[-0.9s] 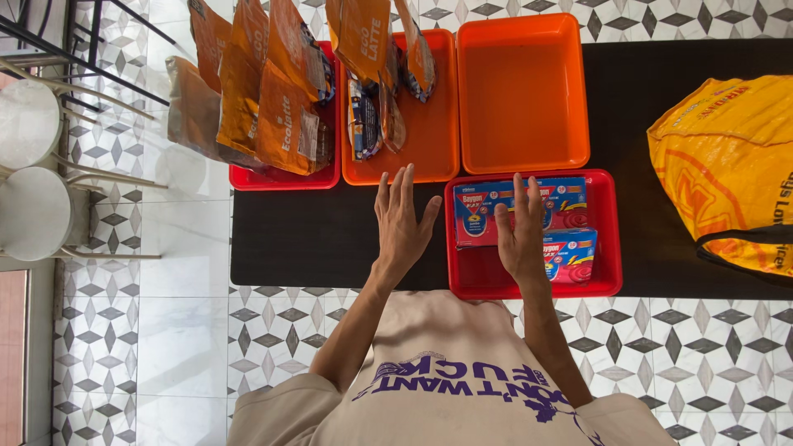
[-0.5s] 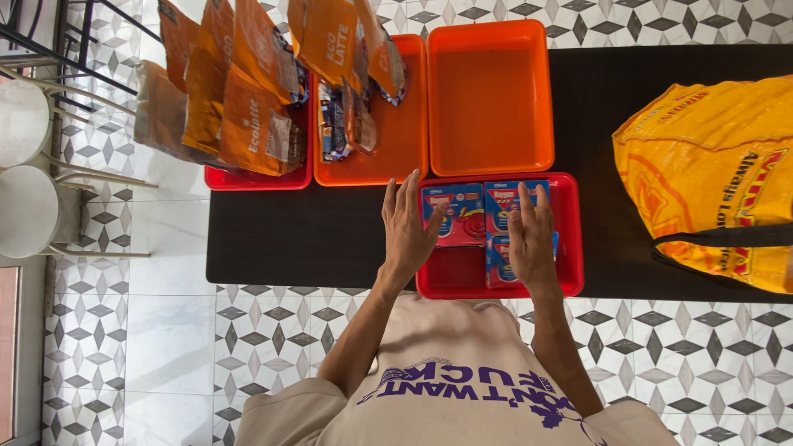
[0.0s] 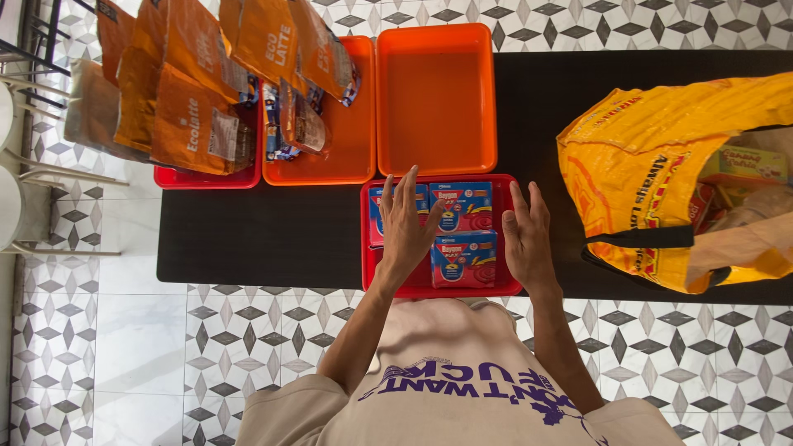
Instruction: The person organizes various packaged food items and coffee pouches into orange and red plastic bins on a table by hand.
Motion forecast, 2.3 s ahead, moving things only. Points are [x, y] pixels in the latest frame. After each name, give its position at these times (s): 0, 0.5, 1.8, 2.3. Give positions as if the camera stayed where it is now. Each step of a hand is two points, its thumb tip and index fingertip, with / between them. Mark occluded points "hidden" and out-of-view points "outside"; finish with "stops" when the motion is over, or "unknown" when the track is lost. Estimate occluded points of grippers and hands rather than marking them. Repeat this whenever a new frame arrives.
yellow shopping bag with black handles: [694, 183] [694, 183] [694, 183] outside
left hand: [443, 207]/[413, 171] [458, 209]/[432, 170] [624, 216]/[616, 166] [696, 203]/[702, 160]
right hand: [509, 214]/[513, 186] [522, 219]/[529, 189] [663, 250]/[726, 217] [642, 277]/[652, 239]

